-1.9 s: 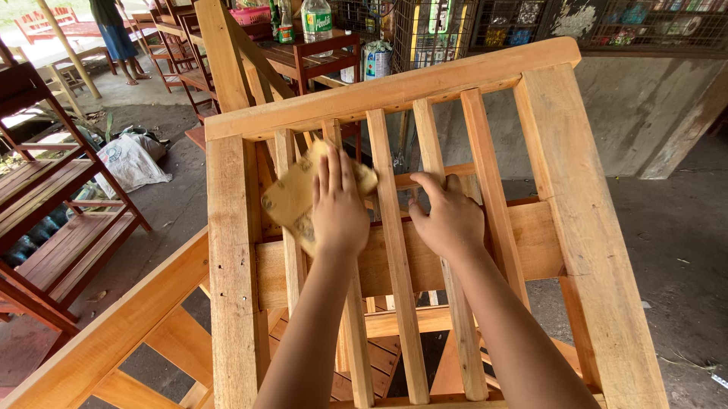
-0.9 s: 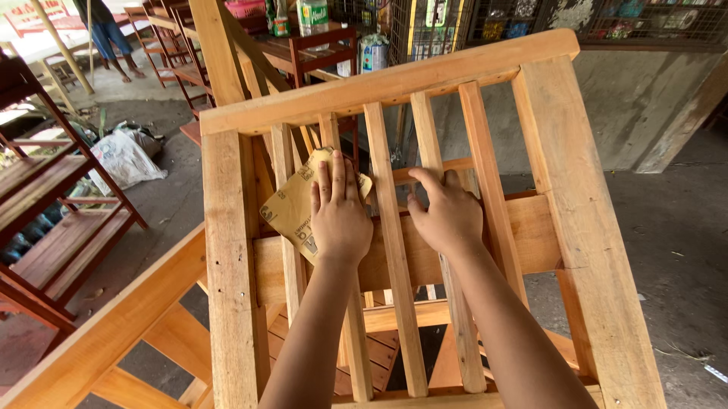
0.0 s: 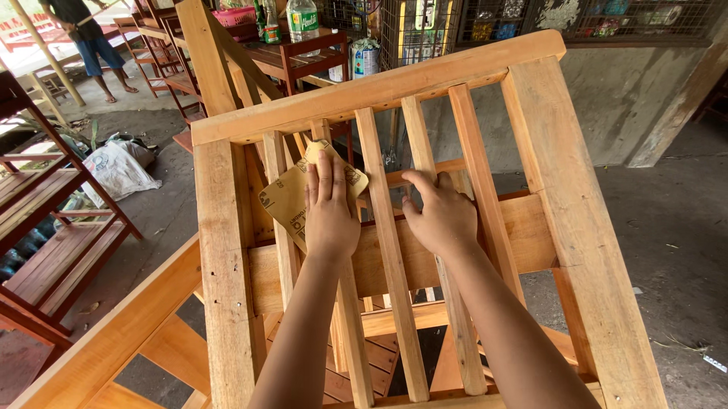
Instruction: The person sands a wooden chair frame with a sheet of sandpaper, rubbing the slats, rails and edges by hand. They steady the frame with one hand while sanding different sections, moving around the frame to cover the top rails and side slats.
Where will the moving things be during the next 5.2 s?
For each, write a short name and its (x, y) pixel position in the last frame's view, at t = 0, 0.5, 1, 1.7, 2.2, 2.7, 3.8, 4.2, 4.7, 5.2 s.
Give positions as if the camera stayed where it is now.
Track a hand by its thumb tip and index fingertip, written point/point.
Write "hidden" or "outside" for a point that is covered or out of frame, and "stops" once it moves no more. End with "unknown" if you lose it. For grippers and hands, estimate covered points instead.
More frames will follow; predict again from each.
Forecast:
tan-backed sandpaper sheet: (309, 193) (307, 198) (305, 193) (306, 177) (307, 179) (307, 170) (315, 209) (313, 188) (314, 189) (313, 197)
left hand: (354, 190)/(335, 148) (346, 190)/(331, 149) (348, 189)/(332, 148) (344, 179)/(324, 135) (362, 182)/(327, 139) (345, 169)/(324, 124) (354, 197)/(336, 156) (357, 178)/(334, 141) (356, 181)/(332, 144) (358, 184)/(325, 151)

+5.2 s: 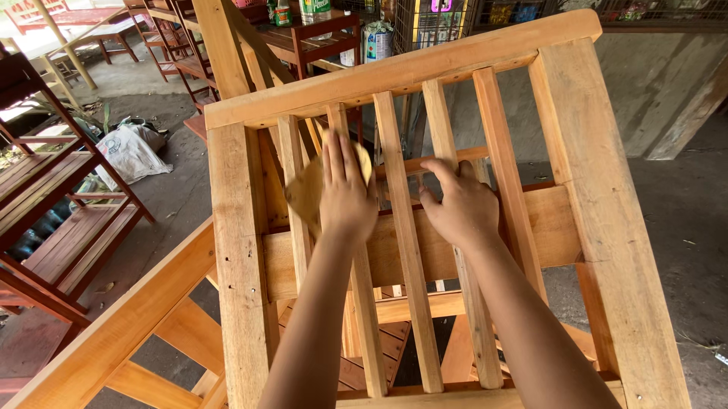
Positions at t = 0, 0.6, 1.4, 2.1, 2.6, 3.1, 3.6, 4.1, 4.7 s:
tan-backed sandpaper sheet: (325, 184) (328, 211) (322, 158) (336, 262) (354, 260) (331, 283) (363, 286) (370, 273) (359, 219)
left hand: (372, 172)/(339, 137) (373, 198)/(342, 160) (363, 151)/(344, 111) (383, 264)/(362, 221) (353, 271)/(354, 262) (301, 259)/(308, 259) (305, 268)/(286, 238) (306, 268)/(286, 238) (303, 261)/(283, 228)
right hand: (423, 189)/(429, 164) (422, 188)/(426, 164) (423, 187)/(427, 165) (419, 215)/(434, 173) (387, 270)/(397, 224) (319, 315)/(335, 279) (354, 327)/(336, 281) (358, 314)/(347, 266) (337, 255)/(339, 210)

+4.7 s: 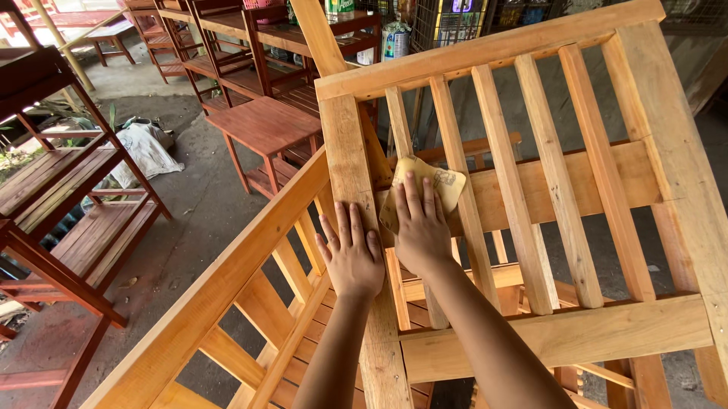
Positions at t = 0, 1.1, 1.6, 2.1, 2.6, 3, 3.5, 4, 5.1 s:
tan-backed sandpaper sheet: (422, 193) (411, 148) (417, 158) (422, 171) (425, 176) (424, 154) (423, 158) stops
left hand: (371, 232)/(350, 204) (364, 160)/(345, 132) (362, 156)/(343, 130) (355, 156)/(335, 132) (353, 155)/(330, 134) (354, 156)/(331, 134) (355, 155)/(329, 133) (357, 154)/(329, 131) (364, 156)/(330, 134)
right hand: (400, 228)/(403, 186) (400, 184)/(397, 138) (402, 196)/(404, 146) (412, 208)/(406, 159) (407, 208)/(408, 159) (396, 189)/(403, 149) (401, 188)/(401, 148) (401, 196)/(405, 161) (402, 186)/(402, 148)

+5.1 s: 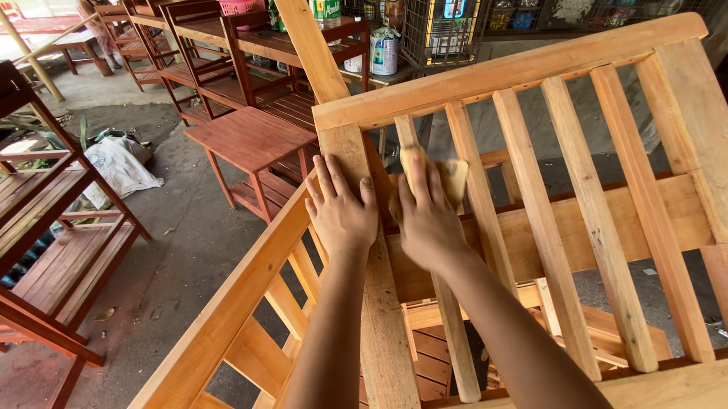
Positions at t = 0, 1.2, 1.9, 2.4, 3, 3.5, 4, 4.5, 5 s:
tan-backed sandpaper sheet: (429, 184) (432, 189) (424, 152) (432, 173) (434, 188) (430, 168) (445, 222) (453, 242) (458, 269)
left hand: (364, 181)/(326, 157) (376, 185)/(323, 159) (374, 181)/(323, 155) (374, 182)/(323, 157) (375, 182)/(324, 156) (373, 182)/(324, 156) (364, 185)/(333, 161) (367, 217)/(341, 190) (372, 246)/(347, 218)
right hand: (408, 212)/(405, 170) (411, 222)/(409, 176) (400, 191)/(402, 146) (401, 208)/(409, 164) (399, 217)/(407, 170) (397, 197)/(405, 154) (406, 248)/(413, 201) (409, 265)/(419, 222) (421, 302)/(421, 250)

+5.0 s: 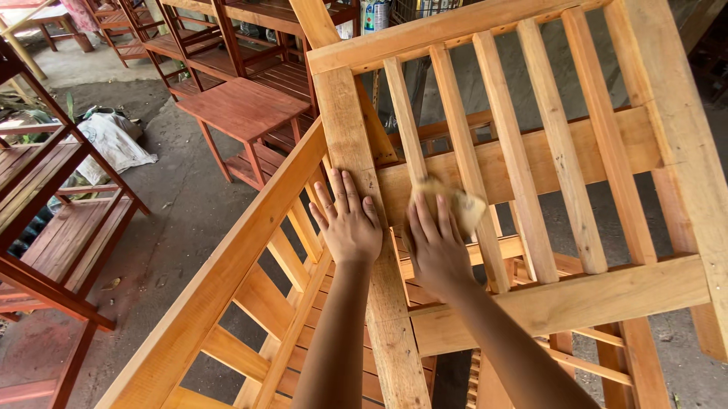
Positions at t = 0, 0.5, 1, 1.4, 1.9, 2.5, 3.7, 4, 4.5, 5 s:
tan-backed sandpaper sheet: (445, 216) (435, 193) (436, 200) (435, 200) (439, 226) (411, 112) (439, 273) (438, 264) (433, 285) (459, 256)
left hand: (365, 197)/(341, 172) (366, 206)/(341, 181) (365, 208)/(342, 182) (365, 210)/(341, 184) (363, 209)/(339, 183) (365, 195)/(341, 166) (372, 244)/(347, 219) (376, 254)/(350, 228) (369, 252)/(348, 225) (368, 253)/(348, 226)
right hand: (411, 248)/(410, 200) (411, 233)/(406, 186) (421, 243)/(410, 197) (424, 240)/(408, 195) (424, 257)/(410, 212) (392, 142)/(385, 98) (411, 315)/(408, 274) (405, 301)/(408, 267) (404, 312)/(399, 273) (413, 291)/(417, 259)

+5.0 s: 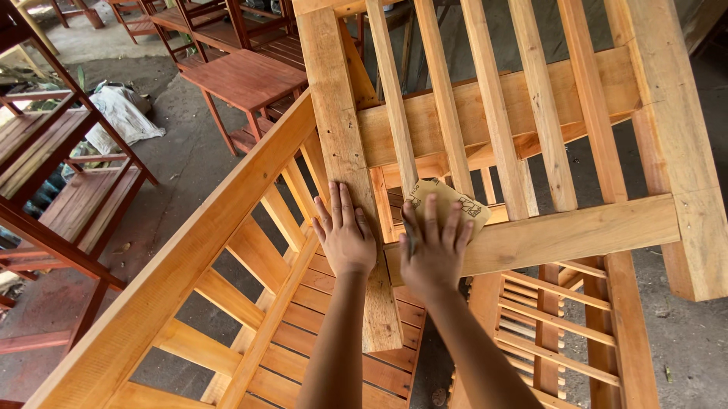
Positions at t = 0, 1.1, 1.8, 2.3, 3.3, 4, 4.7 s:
tan-backed sandpaper sheet: (445, 212) (496, 222) (386, 228) (359, 231) (349, 313) (342, 332) (340, 330)
left hand: (357, 209)/(339, 183) (356, 212)/(339, 186) (347, 228)/(355, 205) (350, 245)/(352, 226) (384, 312)/(371, 276) (365, 315)/(352, 283) (365, 318)/(356, 285)
right hand: (399, 246)/(404, 215) (450, 241)/(475, 211) (418, 222)/(401, 214) (391, 224)/(371, 220) (429, 226)/(432, 204) (413, 225)/(417, 203) (414, 226)/(417, 203)

